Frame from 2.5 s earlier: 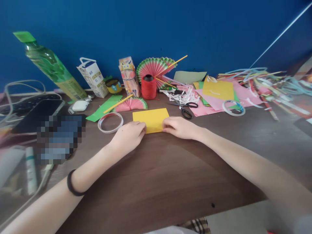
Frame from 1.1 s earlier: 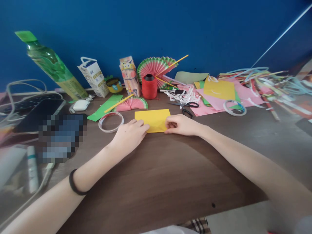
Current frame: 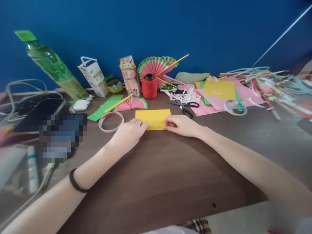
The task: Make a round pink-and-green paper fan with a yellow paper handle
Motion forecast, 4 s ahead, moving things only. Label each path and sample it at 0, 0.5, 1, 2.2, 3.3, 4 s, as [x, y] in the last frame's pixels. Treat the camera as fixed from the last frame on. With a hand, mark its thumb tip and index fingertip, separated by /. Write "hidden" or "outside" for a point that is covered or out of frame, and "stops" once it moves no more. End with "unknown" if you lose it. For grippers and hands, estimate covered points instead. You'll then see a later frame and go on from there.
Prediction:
left hand: [140, 129]/[141, 131] [141, 126]/[140, 128] [140, 128]/[142, 130] [144, 125]/[143, 126] [146, 128]/[150, 127] [145, 128]/[150, 126]
right hand: [165, 129]/[168, 128] [164, 126]/[169, 127] [164, 125]/[167, 125] [163, 125]/[167, 123] [162, 122]/[166, 122] [161, 128]/[158, 127]

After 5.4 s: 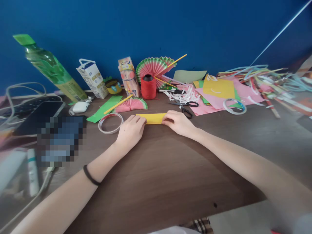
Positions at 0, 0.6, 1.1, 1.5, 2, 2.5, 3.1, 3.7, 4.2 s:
left hand: [143, 123]/[145, 125] [145, 123]/[144, 126] [144, 123]/[144, 125] [145, 124]/[143, 127] [143, 122]/[142, 124] [140, 123]/[142, 126] [141, 121]/[142, 123] [139, 123]/[142, 125] [144, 131]/[147, 122]

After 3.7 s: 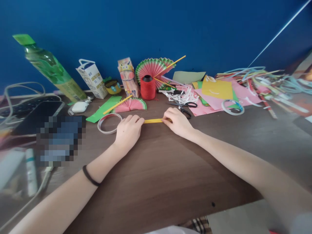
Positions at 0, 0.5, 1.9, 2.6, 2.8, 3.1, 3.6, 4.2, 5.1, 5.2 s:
white tape roll with red core: [110, 123] [110, 123] [116, 125] [141, 112] [142, 114] stops
left hand: [138, 123]/[141, 125] [143, 131]/[146, 122] [132, 123]/[134, 120] [143, 123]/[144, 123] [146, 125]/[148, 125] [146, 122]/[147, 121] [149, 127]/[152, 118] [149, 127]/[152, 116] [151, 126]/[152, 118] [152, 126]/[152, 119]
right hand: [163, 119]/[164, 123] [164, 120]/[163, 123] [161, 129]/[154, 122] [160, 129]/[152, 123] [161, 128]/[152, 123] [162, 125]/[153, 121] [162, 130]/[152, 119] [161, 131]/[151, 123] [161, 128]/[155, 118] [160, 129]/[154, 122]

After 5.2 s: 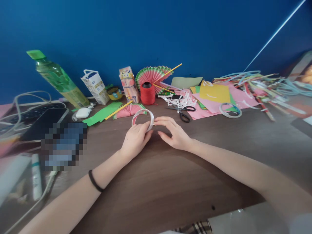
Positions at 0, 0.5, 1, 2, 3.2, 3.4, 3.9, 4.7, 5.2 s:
black-handled scissors: [182, 112] [182, 112] [181, 110] [185, 108] [185, 103] [188, 94] [185, 96] [189, 101] [176, 117]
left hand: [151, 130]/[152, 123] [154, 131]/[150, 132] [149, 128]/[147, 128] [148, 128]/[148, 127] [149, 128]/[148, 126] [149, 128]/[148, 126] [149, 128]/[148, 127] [149, 128]/[148, 127] [151, 131]/[151, 128]
right hand: [159, 133]/[154, 126] [159, 126]/[163, 129] [181, 115]/[179, 107] [191, 112]/[184, 106] [186, 108]/[187, 99] [189, 101]/[190, 94] [187, 100]/[185, 94] [184, 103]/[184, 102] [175, 122]/[170, 115]

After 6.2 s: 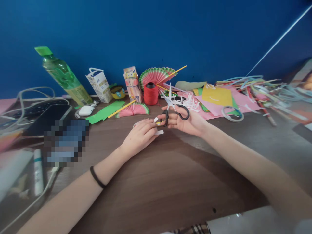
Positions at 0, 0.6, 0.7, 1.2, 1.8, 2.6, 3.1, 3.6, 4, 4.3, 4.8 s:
black-handled scissors: [173, 107] [177, 101] [184, 95] [200, 92] [191, 123] [178, 129] stops
white strip of tape backing: [156, 120] [160, 116] [164, 114] hidden hidden hidden hidden hidden hidden hidden hidden
left hand: [158, 135]/[158, 132] [157, 134]/[158, 132] [157, 134]/[158, 131] [153, 129]/[152, 126] [152, 128]/[152, 124] [153, 130]/[154, 126] stops
right hand: [173, 107]/[163, 109] [178, 99]/[169, 104] [182, 95]/[177, 98] [198, 97]/[197, 90] [190, 126]/[182, 126] [180, 135]/[171, 131] stops

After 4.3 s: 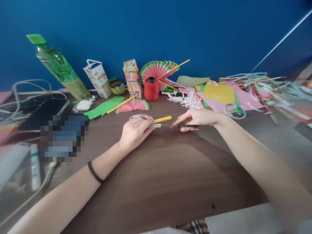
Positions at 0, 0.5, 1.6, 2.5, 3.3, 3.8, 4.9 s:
black-handled scissors: [178, 126] [178, 126] [178, 126] [178, 126] [178, 124] [177, 122] [183, 110]
left hand: [154, 128]/[153, 124] [154, 127]/[153, 124] [154, 127]/[152, 124] [153, 128]/[153, 124] [154, 127]/[151, 121] [151, 124]/[152, 120] [146, 120]/[147, 115]
right hand: [180, 132]/[171, 128] [180, 132]/[171, 128] [180, 132]/[172, 130] [180, 132]/[172, 129] [179, 131]/[172, 125] [180, 128]/[171, 121] [185, 115]/[181, 106]

